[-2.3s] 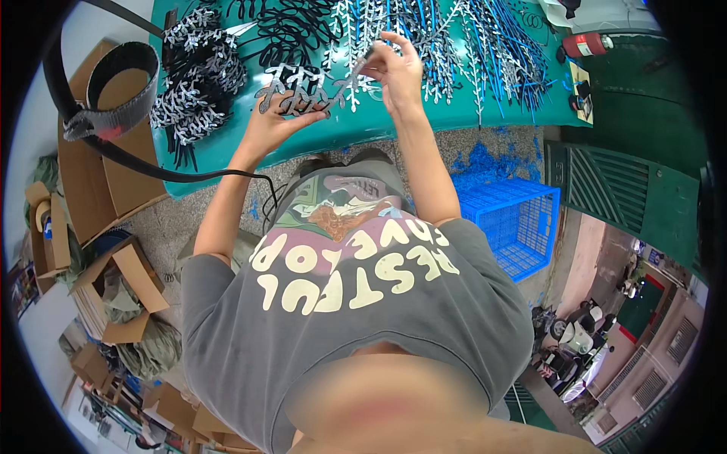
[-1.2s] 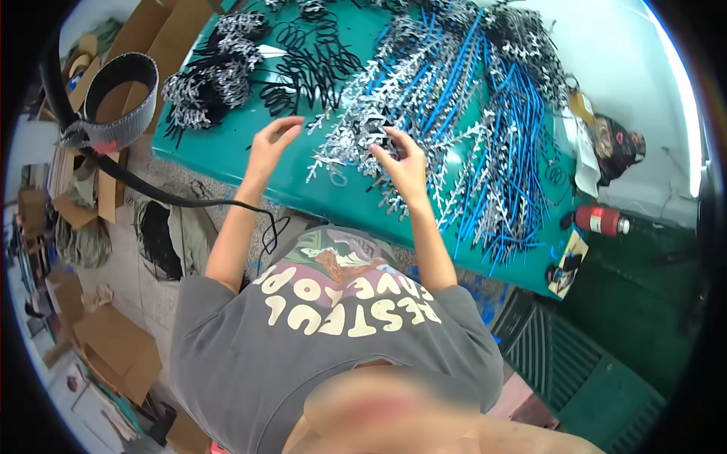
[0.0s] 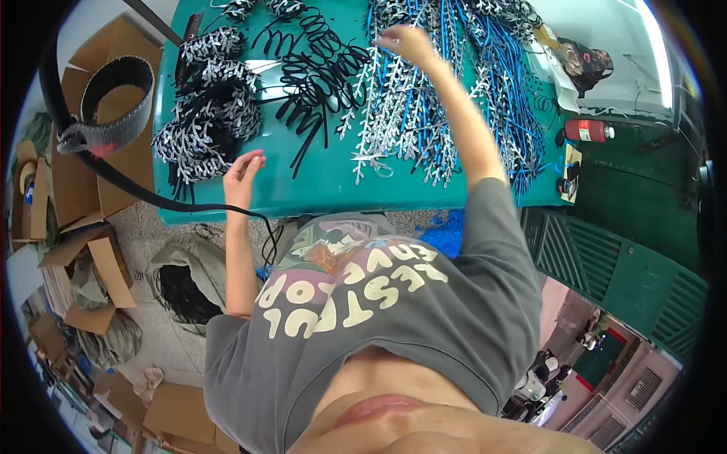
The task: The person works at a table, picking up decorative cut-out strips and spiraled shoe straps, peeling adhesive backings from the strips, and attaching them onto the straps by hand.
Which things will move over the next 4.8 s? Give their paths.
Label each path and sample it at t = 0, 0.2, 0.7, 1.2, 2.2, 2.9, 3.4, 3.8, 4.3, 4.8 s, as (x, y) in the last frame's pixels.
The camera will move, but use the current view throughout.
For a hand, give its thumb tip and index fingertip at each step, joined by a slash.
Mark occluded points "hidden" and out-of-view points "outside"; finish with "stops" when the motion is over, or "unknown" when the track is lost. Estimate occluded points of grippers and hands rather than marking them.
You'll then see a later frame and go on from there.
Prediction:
black spiral shoe strap: (356, 54) (357, 43) (373, 33) (382, 61) (434, 156) (451, 173) (442, 182) (409, 183) (422, 151) (457, 149)
blue-backed leaf strip: hidden hidden hidden hidden hidden hidden hidden hidden (505, 174) (535, 172)
left hand: (256, 159)/(259, 152) (261, 157)/(265, 151) (328, 82)/(314, 50) (315, 52)/(327, 32) (447, 128)/(452, 132) (436, 150)/(439, 154) (432, 162)/(438, 173) (400, 176)/(411, 178) (415, 136)/(405, 153) (452, 133)/(452, 144)
right hand: (373, 45)/(383, 35) (360, 43)/(367, 40) (401, 19)/(390, 21) (402, 49)/(406, 47) (445, 159)/(443, 160) (454, 190)/(454, 188) (443, 191)/(444, 189) (411, 197)/(412, 193) (498, 164)/(501, 162) (552, 164)/(550, 161)

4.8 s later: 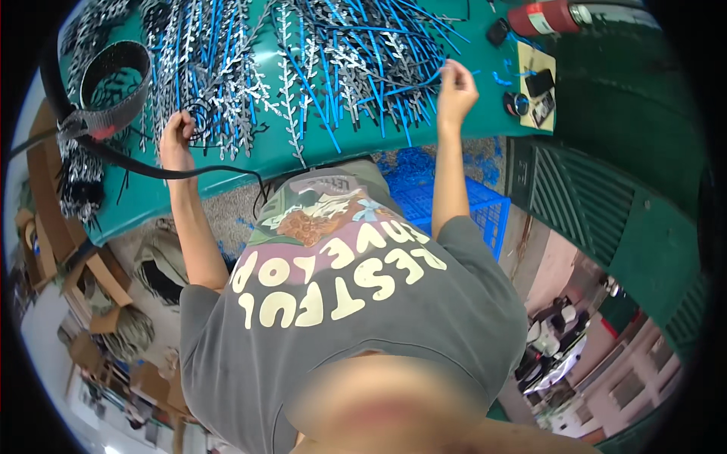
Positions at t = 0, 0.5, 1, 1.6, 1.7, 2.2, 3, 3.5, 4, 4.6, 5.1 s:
black spiral shoe strap: (202, 120) (198, 154) (202, 147) (205, 116) (204, 116) (207, 127) (194, 163) (242, 112) (227, 141) (223, 153) (263, 100)
left hand: (175, 114)/(184, 123) (174, 145)/(180, 168) (178, 139)/(180, 156) (184, 98)/(196, 107) (187, 97)/(195, 105) (188, 117)/(193, 136) (173, 163)/(185, 147) (239, 116)/(242, 100) (204, 127)/(219, 130) (188, 140)/(208, 136) (197, 135)/(206, 124)
right hand: (449, 66)/(447, 62) (302, 137)/(298, 133) (312, 106)/(308, 102) (453, 84)/(452, 80) (450, 86)/(449, 83) (453, 69)/(451, 66) (306, 92)/(306, 70) (252, 133)/(250, 122) (243, 146)/(243, 141) (222, 140)/(226, 137) (278, 55)/(280, 45)

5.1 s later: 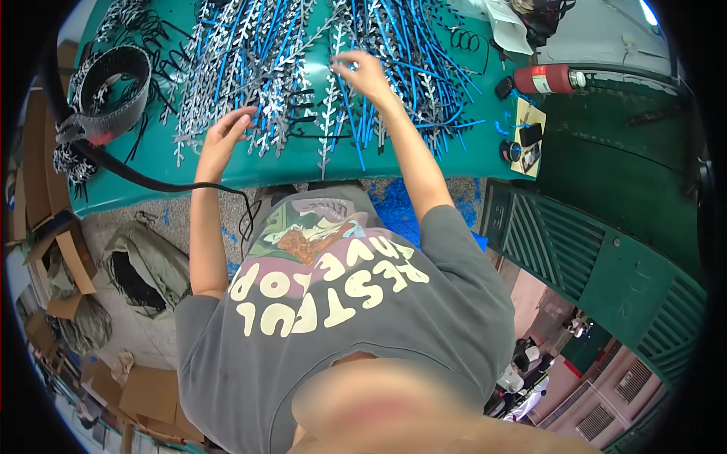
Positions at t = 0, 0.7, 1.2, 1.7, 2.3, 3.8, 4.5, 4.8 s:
silver leaf cut-out strip: (338, 40) (409, 52) (440, 45) (367, 33) (379, 35) (384, 30) (398, 69) (394, 96)
left hand: (246, 117)/(252, 110) (386, 30)/(400, 29) (369, 47)/(381, 34) (265, 3)/outside (199, 47)/(213, 40) (216, 63)/(225, 58) (226, 78)/(232, 73) (253, 83)/(259, 79)
right hand: (333, 68)/(335, 59) (453, 74)/(450, 72) (493, 64)/(491, 65) (433, 92)/(440, 89) (491, 64)/(493, 62) (504, 68)/(508, 66) (523, 78)/(524, 79) (504, 80)/(501, 78)

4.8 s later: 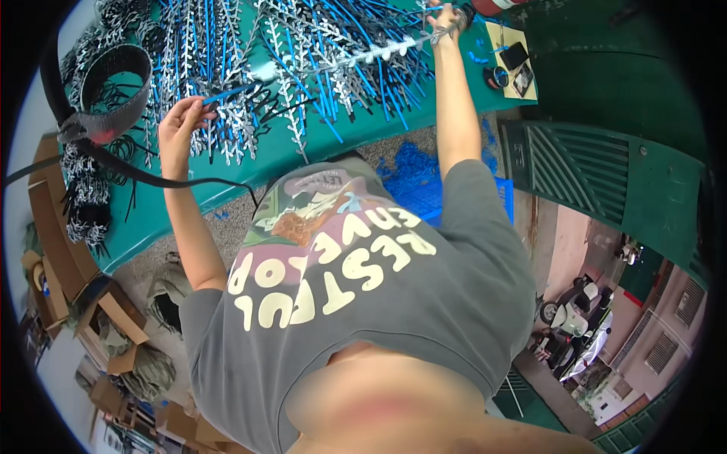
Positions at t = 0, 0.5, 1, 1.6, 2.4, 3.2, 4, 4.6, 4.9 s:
silver leaf cut-out strip: (335, 64) (300, 40) (278, 60) (273, 70) (274, 63) (286, 58) (299, 47) (262, 45) (253, 48)
blue adhesive backing: hidden hidden hidden hidden hidden hidden hidden (259, 36) (364, 18)
left hand: (196, 105)/(202, 99) (140, 109)/(144, 103) (115, 143)/(117, 140) (117, 170)/(118, 165) (167, 139)/(169, 130) (196, 131)/(193, 119) (197, 105)/(191, 93) (166, 101)/(158, 91) (122, 141)/(117, 132)
right hand: (452, 8)/(449, 8) (452, 31)/(460, 24) (418, 44)/(420, 37) (389, 36)/(391, 33) (187, 126)/(185, 121) (202, 132)/(207, 125) (207, 101)/(208, 96) (280, 18)/(276, 23) outside/(454, 3)

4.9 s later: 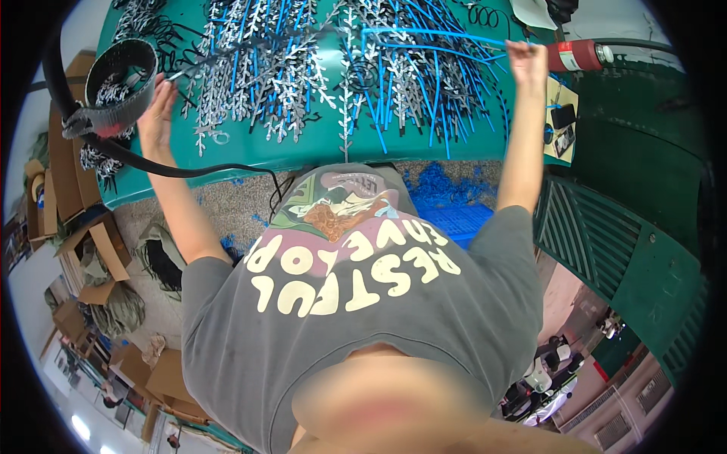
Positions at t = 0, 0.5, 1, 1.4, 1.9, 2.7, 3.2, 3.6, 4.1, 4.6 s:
black spiral shoe strap: (309, 95) (309, 95) (309, 95) hidden hidden hidden hidden hidden hidden (377, 76)
silver leaf cut-out strip: (324, 32) (326, 52) (317, 41) (265, 20) (185, 151) (177, 290) (235, 253) (299, 245) (388, 194) (435, 186)
blue adhesive backing: (437, 34) (449, 55) (424, 55) (470, 36) (494, 105) (497, 138) stops
left hand: (165, 87)/(162, 76) (126, 67)/(130, 55) (108, 30)/(104, 21) unknown
right hand: (530, 45)/(528, 49) (482, 49)/(486, 50) (374, 49)/(377, 44) (491, 42)/(492, 42) (512, 101)/(516, 103) outside outside (386, 448)/(360, 443) (393, 189)/(394, 181) (444, 195)/(442, 187)

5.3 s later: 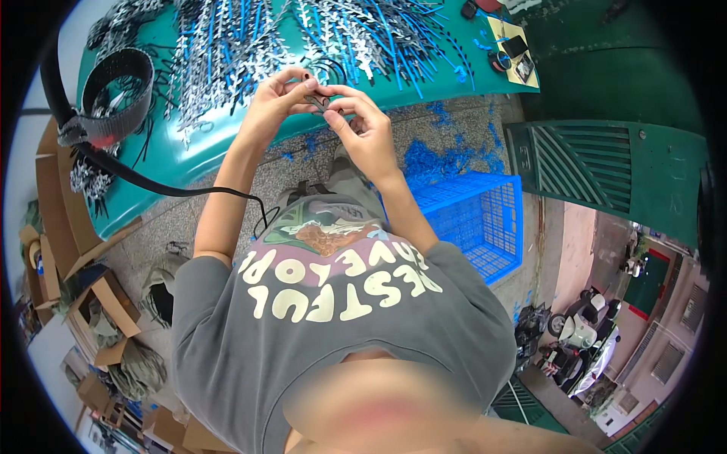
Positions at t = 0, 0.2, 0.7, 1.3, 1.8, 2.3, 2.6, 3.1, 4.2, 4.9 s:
black spiral shoe strap: (324, 77) (275, 105) (172, 180) (186, 159) (206, 170) (209, 180) (212, 182) (226, 196) (219, 215) (226, 227)
silver leaf cut-out strip: (323, 104) (287, 135) (199, 217) (214, 189) (216, 169) (210, 176) (210, 178) (214, 176) (226, 184) (222, 191)
left hand: (311, 84)/(314, 78) (254, 112)/(272, 113) (173, 236)/(199, 202) (200, 194)/(207, 182) (186, 165)/(195, 154) (180, 175)/(191, 162) (179, 179)/(190, 166) (186, 175)/(196, 158) (194, 200)/(194, 196) (189, 210)/(193, 208)
right hand: (329, 116)/(330, 111) (286, 146)/(290, 140) (218, 216)/(212, 213) (224, 197)/(220, 192) (229, 181)/(234, 133) (223, 180)/(224, 132) (223, 177)/(218, 131) (225, 188)/(226, 172) (252, 174)/(253, 167) (241, 181)/(245, 172)

